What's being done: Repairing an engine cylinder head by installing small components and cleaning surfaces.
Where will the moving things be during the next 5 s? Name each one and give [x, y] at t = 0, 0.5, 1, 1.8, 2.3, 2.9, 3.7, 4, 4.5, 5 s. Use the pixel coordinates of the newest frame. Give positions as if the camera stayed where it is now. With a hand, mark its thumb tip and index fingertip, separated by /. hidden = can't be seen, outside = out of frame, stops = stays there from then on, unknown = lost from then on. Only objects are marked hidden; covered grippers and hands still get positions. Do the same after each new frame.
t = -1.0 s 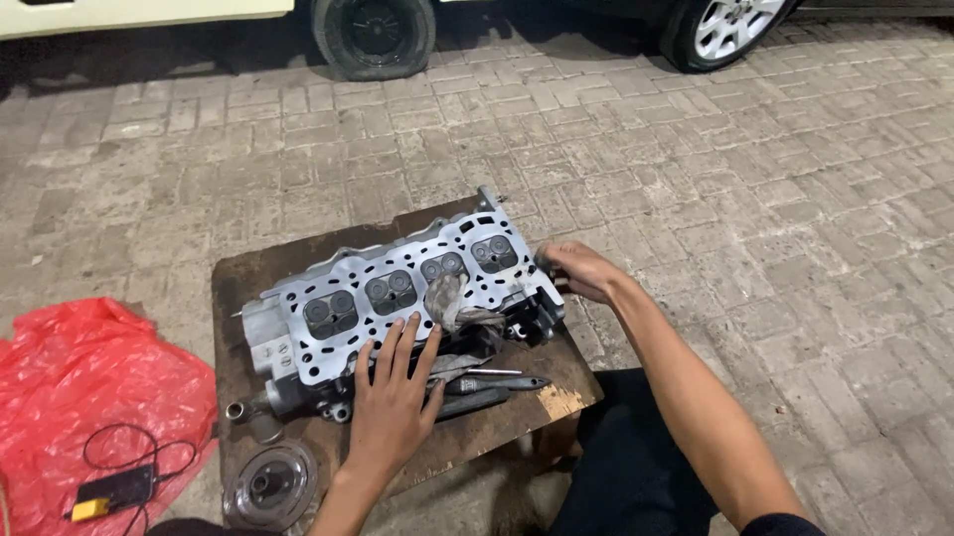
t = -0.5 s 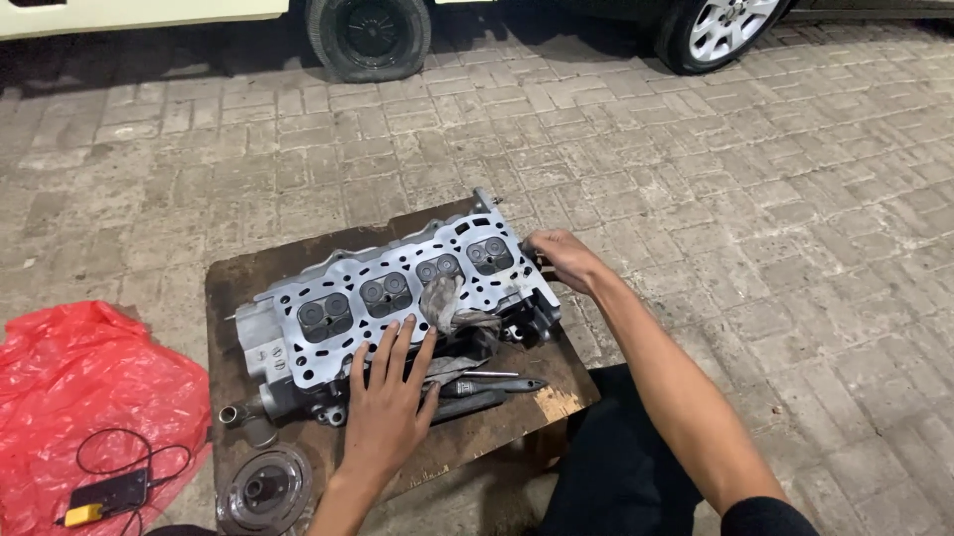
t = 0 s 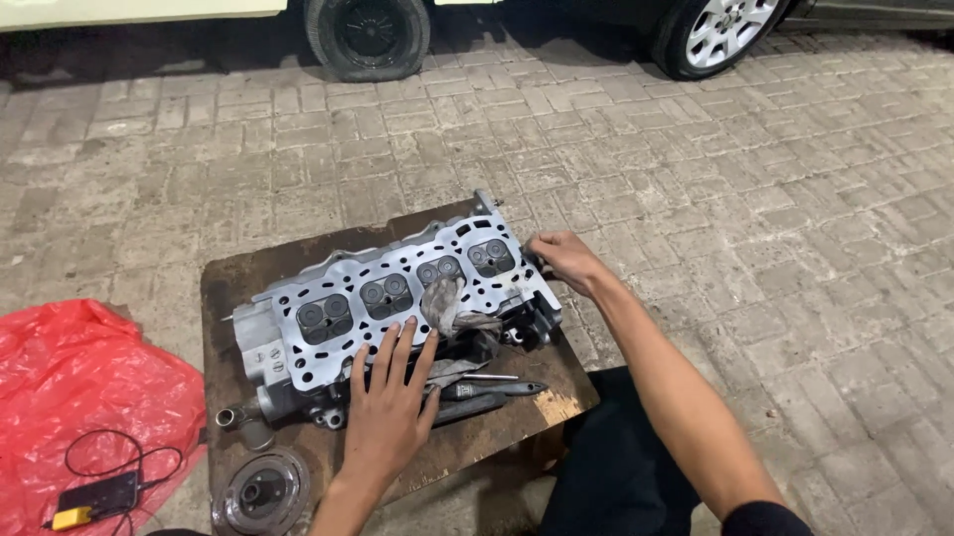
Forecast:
small dark grey piece of sandpaper: [531, 252] [539, 271] [535, 270] [529, 248] [534, 266] [532, 266] [527, 245] [536, 273] [531, 263] [528, 246]
right hand: [527, 253]/[538, 261] [533, 266]/[547, 275] [530, 261]/[546, 271] [515, 254]/[520, 252] [527, 264]/[529, 270] [524, 261]/[527, 269] [515, 244]/[521, 255] [530, 266]/[535, 278] [523, 255]/[525, 266] [519, 247]/[524, 260]

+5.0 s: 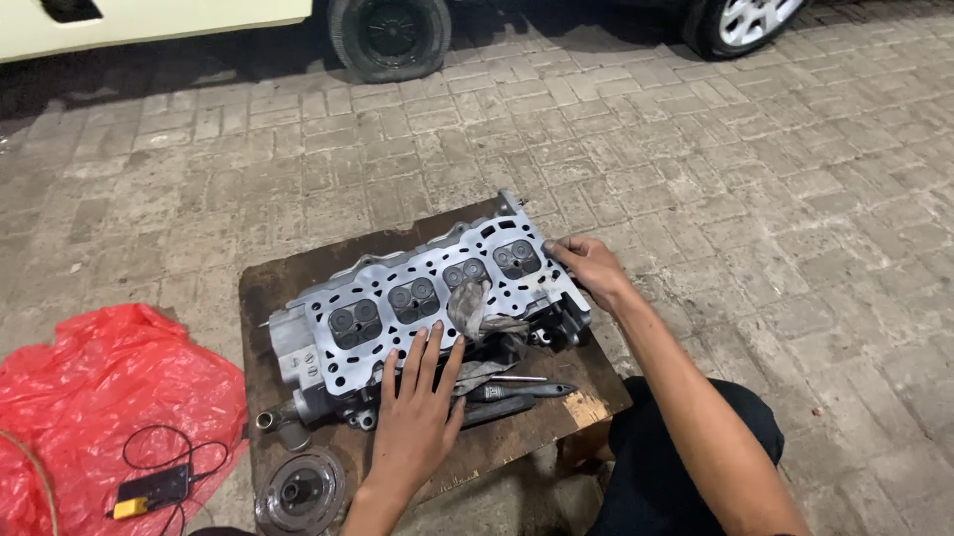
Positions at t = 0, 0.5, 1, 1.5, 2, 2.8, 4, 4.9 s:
small dark grey piece of sandpaper: [553, 247] [550, 249] [560, 263] [563, 274] [546, 237] [553, 245] [556, 245] [547, 243]
right hand: [543, 249]/[550, 262] [544, 248]/[546, 256] [551, 259]/[553, 268] [558, 268]/[561, 277] [535, 240]/[542, 249] [547, 269]/[543, 246] [540, 259]/[549, 260] [541, 263]/[542, 250]

